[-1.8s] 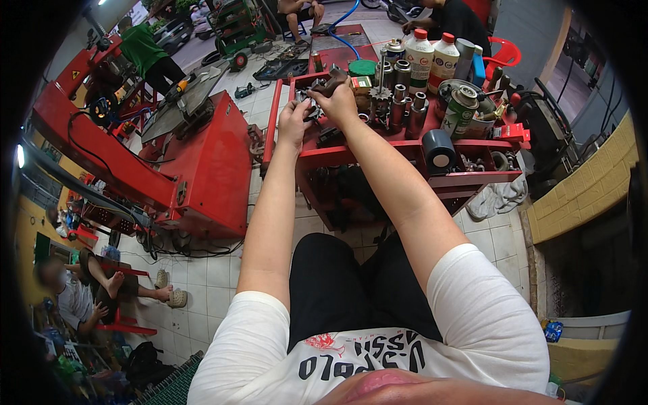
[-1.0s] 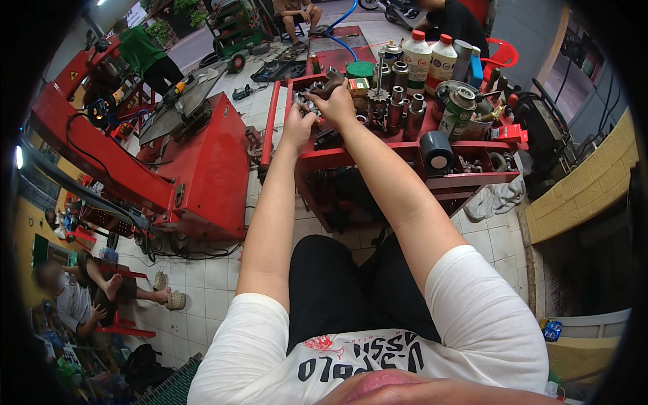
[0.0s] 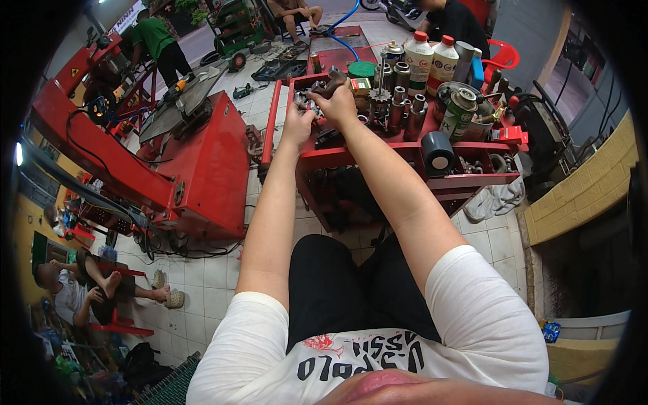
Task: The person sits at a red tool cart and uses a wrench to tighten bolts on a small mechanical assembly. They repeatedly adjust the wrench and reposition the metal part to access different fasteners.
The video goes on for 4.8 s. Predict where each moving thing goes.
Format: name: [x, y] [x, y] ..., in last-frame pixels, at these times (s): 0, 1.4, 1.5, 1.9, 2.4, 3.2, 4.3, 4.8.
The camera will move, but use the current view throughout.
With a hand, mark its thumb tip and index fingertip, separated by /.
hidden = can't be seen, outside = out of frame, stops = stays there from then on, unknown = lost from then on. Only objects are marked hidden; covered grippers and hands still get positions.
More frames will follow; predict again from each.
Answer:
left hand: [314, 111]/[309, 106] [298, 108]/[283, 105] [298, 109]/[283, 105] [302, 110]/[288, 99] [310, 113]/[296, 96] [308, 113]/[288, 98] [282, 96]/[302, 98] [290, 94]/[309, 100]
right hand: [309, 95]/[340, 81] [314, 90]/[331, 83] [316, 90]/[329, 85] [315, 86]/[338, 71] [312, 88]/[337, 77] [316, 93]/[330, 81] [311, 89]/[316, 92] [313, 92]/[320, 95]

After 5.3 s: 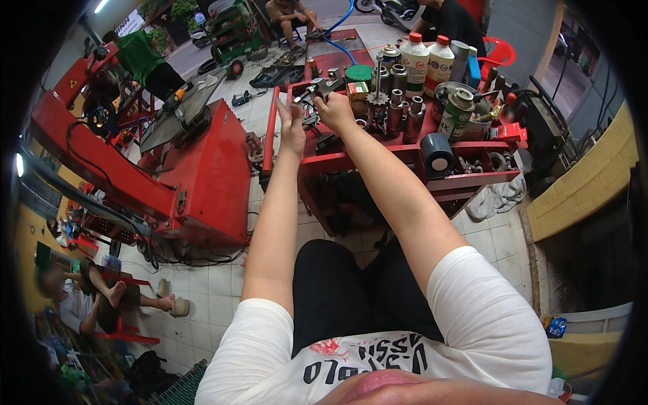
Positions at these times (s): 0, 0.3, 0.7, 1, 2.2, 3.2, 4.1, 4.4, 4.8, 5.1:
left hand: [291, 105]/[280, 97] [305, 110]/[269, 92] [296, 102]/[305, 99] [299, 106]/[305, 99] [288, 106]/[295, 112] [292, 102]/[300, 113] [298, 102]/[301, 107] [298, 100]/[302, 110] [300, 100]/[302, 114] [309, 104]/[299, 105]
right hand: [311, 98]/[319, 101] [313, 96]/[321, 102] [315, 94]/[326, 102] [311, 97]/[319, 103] [312, 102]/[321, 98] [313, 104]/[321, 100] [319, 101]/[334, 101] stops

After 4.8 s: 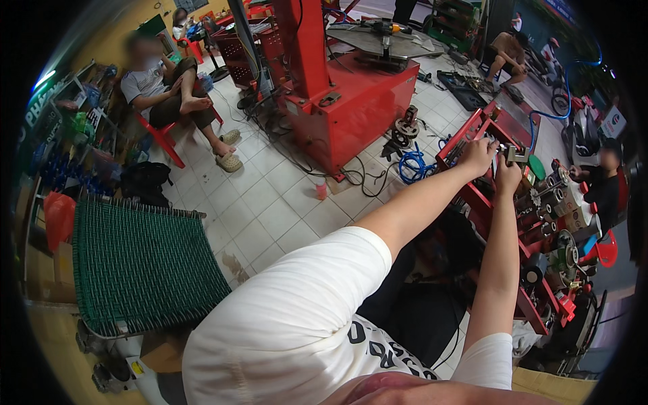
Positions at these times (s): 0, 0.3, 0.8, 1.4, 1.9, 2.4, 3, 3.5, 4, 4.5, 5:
left hand: [498, 142]/[488, 150] [499, 151]/[492, 142] [495, 156]/[487, 149] [497, 156]/[493, 150] [499, 158]/[492, 154] stops
right hand: [500, 152]/[503, 160] [501, 152]/[504, 160] [500, 162]/[503, 165] [507, 163]/[507, 167] [507, 164]/[508, 167] [504, 160]/[508, 165] stops

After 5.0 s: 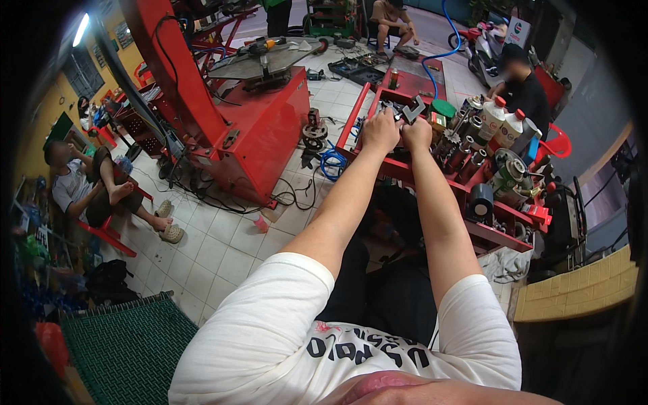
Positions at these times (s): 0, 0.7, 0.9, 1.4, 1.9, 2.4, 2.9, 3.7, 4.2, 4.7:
metal C-shaped screw press tool: [413, 112] [413, 111] [415, 112] [414, 112] [416, 106] [416, 108] [412, 108] [405, 109] [399, 112] [408, 113]
left hand: [402, 119]/[390, 120] [400, 120]/[388, 119] [402, 120]/[389, 116] [402, 118]/[391, 125] [397, 115]/[392, 128] [400, 119]/[391, 121] [406, 125]/[400, 98] [408, 127]/[402, 101] [407, 128]/[398, 104] [402, 123]/[390, 105]
right hand: [405, 122]/[409, 118] [403, 120]/[409, 119] [404, 121]/[410, 119] [405, 121]/[411, 119] [406, 113]/[408, 110] [407, 113]/[409, 111] [404, 118]/[406, 110] [400, 119]/[403, 111] [393, 122]/[394, 114] [403, 121]/[404, 112]

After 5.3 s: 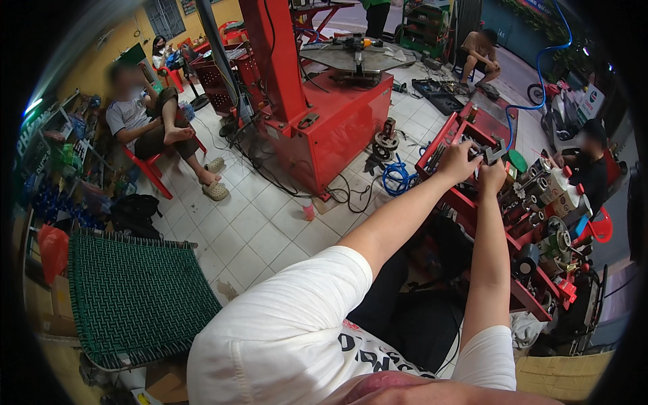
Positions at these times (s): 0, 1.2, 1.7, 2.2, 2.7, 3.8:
left hand: [480, 158]/[473, 151] [481, 161]/[470, 154] [479, 163]/[471, 158] [481, 158]/[480, 170] [479, 163]/[470, 158] [480, 161]/[476, 161]
right hand: [484, 158]/[490, 151] [481, 158]/[490, 150] [481, 161]/[491, 150] [479, 158]/[494, 147] [481, 160]/[499, 148] [484, 163]/[506, 147]

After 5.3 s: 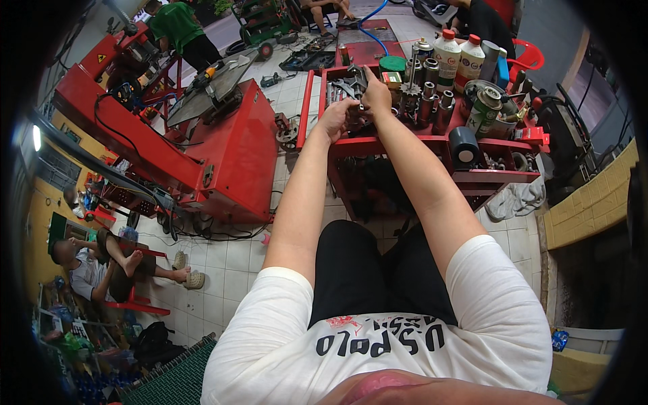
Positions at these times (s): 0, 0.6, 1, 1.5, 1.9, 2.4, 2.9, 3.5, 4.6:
left hand: [356, 102]/[363, 108] [351, 93]/[358, 103] [354, 93]/[359, 105] [351, 90]/[359, 104] [352, 92]/[357, 103] stops
right hand: [365, 93]/[366, 66] [360, 95]/[354, 67] [361, 94]/[350, 68] [361, 96]/[353, 69] [360, 94]/[352, 69] [359, 93]/[359, 76] [358, 90]/[361, 84] [361, 78]/[359, 73] [357, 85]/[356, 81]

